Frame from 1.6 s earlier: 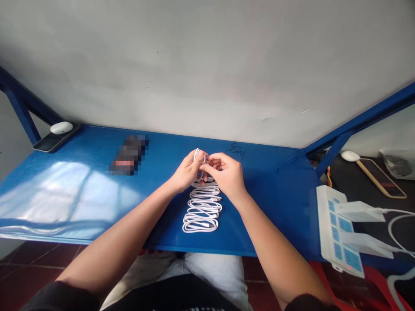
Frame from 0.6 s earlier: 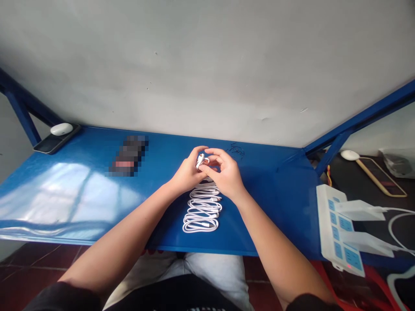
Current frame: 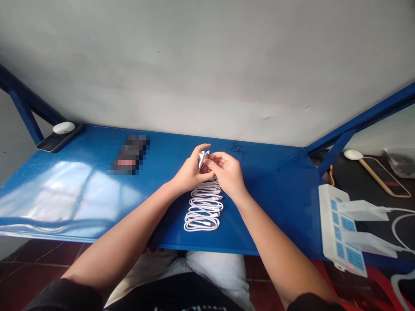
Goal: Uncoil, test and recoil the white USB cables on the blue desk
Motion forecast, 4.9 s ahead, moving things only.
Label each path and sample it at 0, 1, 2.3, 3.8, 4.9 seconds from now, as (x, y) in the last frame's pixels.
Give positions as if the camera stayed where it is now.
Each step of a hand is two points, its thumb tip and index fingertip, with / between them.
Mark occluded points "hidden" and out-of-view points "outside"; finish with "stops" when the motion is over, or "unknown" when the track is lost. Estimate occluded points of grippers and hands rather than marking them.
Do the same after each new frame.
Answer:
left hand: (215, 174)/(211, 147) (203, 155)/(214, 154) (211, 157)/(214, 156) (206, 155)/(208, 153) (204, 155)/(197, 154)

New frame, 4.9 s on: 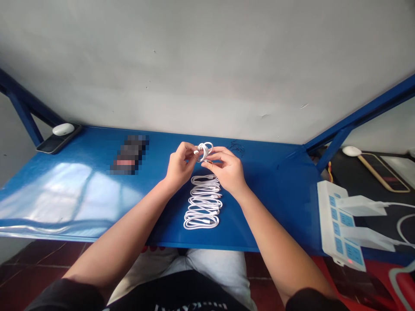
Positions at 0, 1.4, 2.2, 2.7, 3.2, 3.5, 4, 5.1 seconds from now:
black twist tie: hidden hidden (250, 150) (252, 149) (252, 140) (242, 142) (200, 156) (204, 156)
left hand: (202, 153)/(195, 153) (210, 159)/(209, 158) (203, 157)/(207, 151) (201, 160)/(206, 153) (201, 159)/(206, 154) (202, 161)/(206, 157) (206, 159)/(206, 155) (202, 151)/(206, 151)
right hand: (202, 163)/(204, 161) (206, 156)/(208, 154) (245, 149)/(243, 149) (253, 147)/(250, 147) (254, 140)/(256, 138) (240, 139)/(245, 138) (205, 156)/(208, 156) (204, 157)/(208, 157)

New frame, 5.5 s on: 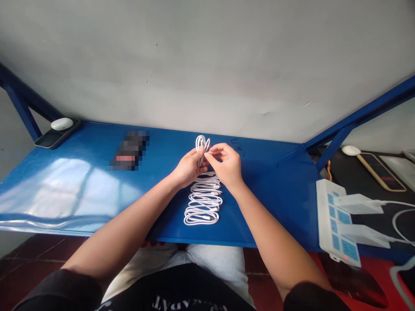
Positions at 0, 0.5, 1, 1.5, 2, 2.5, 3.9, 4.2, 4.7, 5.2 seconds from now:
white USB cable: (202, 149) (204, 147) (205, 149) (207, 154) (211, 161) (206, 152) (208, 151) (209, 153) (208, 149) (206, 152)
black twist tie: (204, 153) (207, 151) (206, 153) (206, 157) (209, 165) (205, 155) (210, 156) (212, 158) (211, 154) (209, 153)
left hand: (206, 146)/(211, 150) (208, 147)/(210, 153) (205, 147)/(211, 152) (206, 150)/(215, 154) (211, 156)/(215, 167) (207, 147)/(211, 154) (213, 156)/(214, 154) (214, 159)/(215, 154) (212, 154)/(212, 152) (211, 152)/(212, 155)
right hand: (206, 154)/(210, 152) (208, 151)/(217, 149) (209, 152)/(204, 156) (210, 158)/(207, 153) (210, 171)/(207, 164) (207, 159)/(212, 145) (213, 156)/(221, 144) (216, 158)/(218, 146) (212, 157)/(213, 155) (210, 154)/(210, 154)

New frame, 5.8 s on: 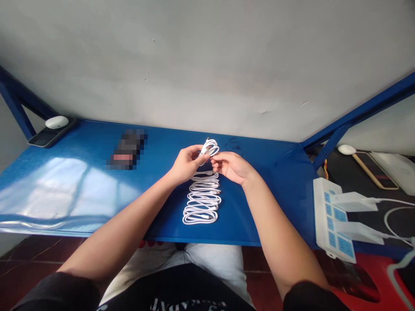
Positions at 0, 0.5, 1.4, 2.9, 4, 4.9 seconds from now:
white USB cable: (208, 151) (210, 153) (207, 151) (205, 155) (209, 151) (211, 143)
left hand: (212, 156)/(212, 151) (211, 157)/(212, 146) (211, 154)/(208, 149) (208, 153)/(210, 156) (208, 153)/(212, 147) (216, 145)/(211, 146)

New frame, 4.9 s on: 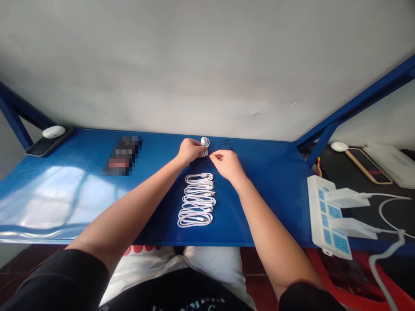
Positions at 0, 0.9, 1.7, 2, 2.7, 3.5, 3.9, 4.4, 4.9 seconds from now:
white USB cable: (199, 177) (201, 176) (195, 169) (195, 166) (198, 165) (204, 172) (210, 168) (205, 171) (197, 164)
left hand: (210, 147)/(205, 148) (198, 176)/(200, 178) (192, 167)/(191, 170) (192, 163)/(191, 166) (173, 159)/(169, 158) (101, 152)/(94, 150) (106, 145)/(101, 144) (164, 169)/(163, 162) (189, 166)/(190, 158)
right hand: (211, 156)/(209, 158) (205, 171)/(206, 175) (204, 174)/(204, 173) (205, 164)/(206, 163) (224, 153)/(225, 150) (323, 160)/(332, 159) (333, 156)/(343, 156) (249, 168)/(253, 167) (203, 153)/(208, 152)

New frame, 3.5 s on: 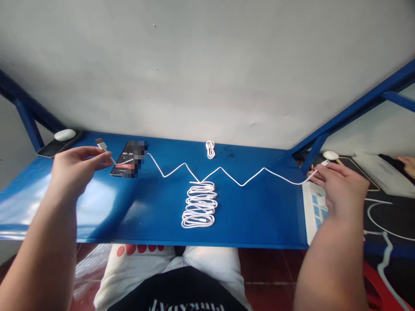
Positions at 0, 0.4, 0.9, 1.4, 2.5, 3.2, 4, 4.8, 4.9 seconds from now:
white USB cable: (207, 175) (213, 172) (207, 175) (200, 169) (202, 164) (202, 164) (201, 163) (201, 160) (201, 160)
left hand: (114, 155)/(108, 153) (120, 149)/(115, 148) (170, 172)/(168, 166) (192, 170)/(193, 163) (196, 162)/(192, 157) (202, 162)/(201, 157) (201, 162)/(201, 157) stops
right hand: (314, 168)/(322, 166) (322, 164)/(330, 164) (248, 174)/(252, 173) (205, 158)/(210, 158) (199, 163)/(201, 161) (197, 165)/(198, 164) (202, 167)/(202, 165) (198, 164)/(197, 164) (198, 163)/(198, 164)

